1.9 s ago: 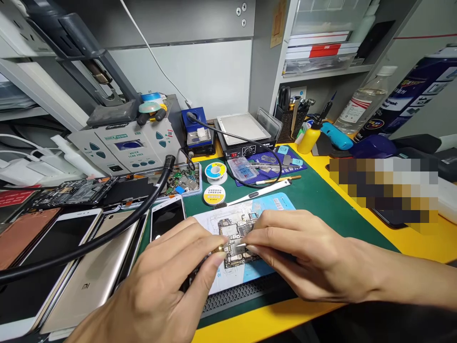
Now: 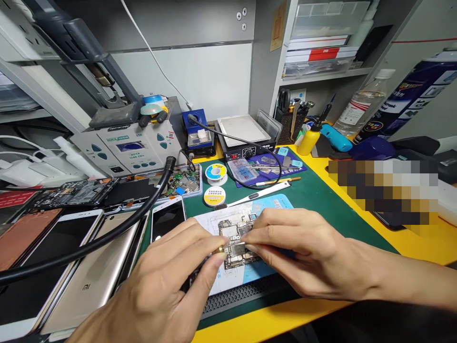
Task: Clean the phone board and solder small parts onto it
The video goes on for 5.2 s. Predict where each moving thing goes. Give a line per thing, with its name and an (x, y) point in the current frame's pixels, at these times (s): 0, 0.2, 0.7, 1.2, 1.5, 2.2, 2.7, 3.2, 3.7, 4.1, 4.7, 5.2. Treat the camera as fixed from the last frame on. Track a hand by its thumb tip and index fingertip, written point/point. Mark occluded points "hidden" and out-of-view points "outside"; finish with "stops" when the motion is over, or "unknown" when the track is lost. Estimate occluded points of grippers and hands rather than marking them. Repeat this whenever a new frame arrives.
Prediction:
gray rotary grinding pen: (188, 278) (188, 278) (188, 278) (189, 278) (189, 279) (188, 279) (188, 279) (187, 279) (187, 279) (187, 279) (174, 252) (176, 252)
metal scalpel with perforated handle: (289, 254) (288, 250) (288, 251) (288, 250) (288, 251) (288, 250) (288, 249) (289, 248) (289, 248) (289, 246) (293, 223) (294, 236)
left hand: (214, 256)/(239, 248) (212, 258)/(239, 251) (215, 254)/(241, 247) (215, 255)/(242, 246) (215, 255)/(239, 249) (215, 254)/(238, 248) (213, 258)/(237, 251) (216, 255)/(239, 248) (216, 254)/(240, 250) (215, 256)/(239, 252) (228, 239)/(242, 238) (220, 240)/(236, 239)
right hand: (256, 249)/(242, 250) (257, 249)/(241, 251) (258, 248)/(243, 253) (257, 246)/(242, 252) (260, 245)/(243, 249) (259, 246)/(243, 247) (258, 246)/(242, 245) (257, 245)/(240, 246) (257, 246)/(241, 247) (258, 242)/(241, 246) (260, 223)/(249, 226) (263, 232)/(251, 239)

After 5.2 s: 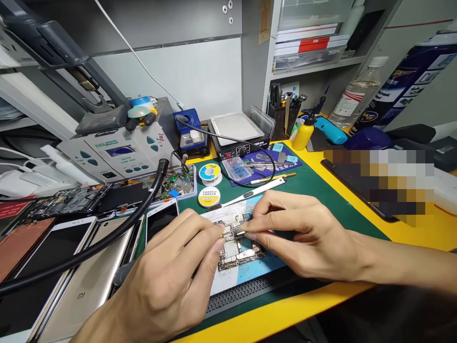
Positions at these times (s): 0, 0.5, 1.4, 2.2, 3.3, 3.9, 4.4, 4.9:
gray rotary grinding pen: (166, 257) (165, 257) (164, 256) (168, 255) (166, 257) (165, 255) (158, 263) hidden
metal scalpel with perforated handle: (286, 234) (284, 233) (283, 232) (283, 232) (281, 232) (281, 232) (290, 216) (294, 200)
right hand: (255, 231)/(242, 239) (253, 229)/(241, 236) (252, 230)/(240, 238) (249, 232)/(237, 239) (249, 231)/(238, 239) (248, 233)/(239, 240) (258, 217)/(250, 223) (266, 213)/(249, 204)

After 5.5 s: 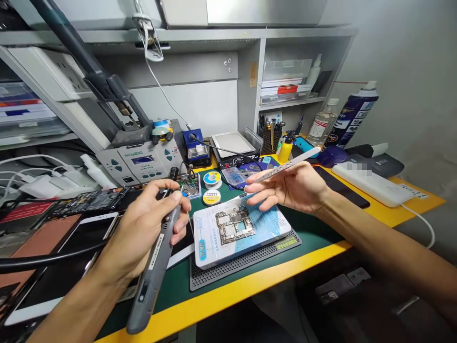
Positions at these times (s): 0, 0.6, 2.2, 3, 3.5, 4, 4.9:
gray rotary grinding pen: hidden (159, 289) (148, 210) (153, 235) (170, 233) (179, 234) (186, 235)
metal scalpel with perforated handle: (284, 168) (274, 192) (270, 195) (281, 188) (283, 184) (267, 192) (260, 193)
right hand: (262, 181)/(250, 182) (242, 214)/(233, 197) (226, 212)/(230, 218) (241, 208)/(257, 207) (250, 194)/(249, 195) (243, 217)/(245, 210) (234, 217)/(246, 210)

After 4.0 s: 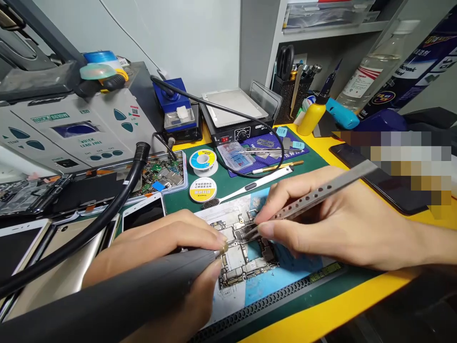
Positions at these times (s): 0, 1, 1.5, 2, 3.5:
gray rotary grinding pen: (125, 300) (138, 304) (135, 309) (135, 312) (116, 327)
metal scalpel with perforated handle: (313, 198) (295, 199) (296, 196) (299, 194) (292, 195)
left hand: (217, 252)/(223, 250) (215, 254)/(227, 256) (210, 259)/(221, 255) (208, 259)/(221, 257) (210, 264)/(219, 256)
right hand: (260, 243)/(266, 235) (243, 248)/(266, 232) (240, 245)/(271, 225) (239, 248)/(272, 226) (229, 245)/(266, 224)

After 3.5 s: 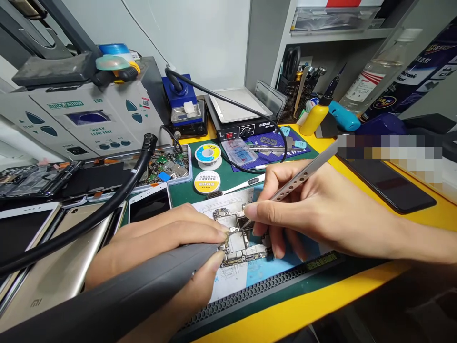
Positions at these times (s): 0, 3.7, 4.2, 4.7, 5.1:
gray rotary grinding pen: (129, 293) hidden hidden hidden (156, 293)

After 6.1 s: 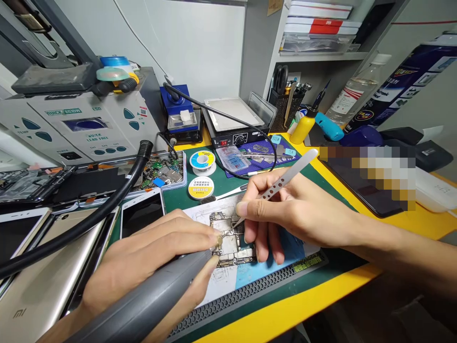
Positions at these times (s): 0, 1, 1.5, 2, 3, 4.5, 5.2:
gray rotary grinding pen: (146, 296) (64, 288) (42, 239) (98, 227) (139, 217) (123, 191) outside
metal scalpel with perforated handle: (277, 186) (289, 174) (321, 165) (340, 202) (306, 165) (301, 181) (305, 169)
left hand: (204, 257)/(218, 246) (196, 246)/(201, 229) (194, 201)/(209, 212) unknown
right hand: (227, 228)/(256, 217) (250, 195)/(267, 208) (271, 177)/(288, 201) (278, 181)/(274, 206) (296, 153)/(260, 150) (275, 154)/(251, 146) (274, 146)/(269, 162)

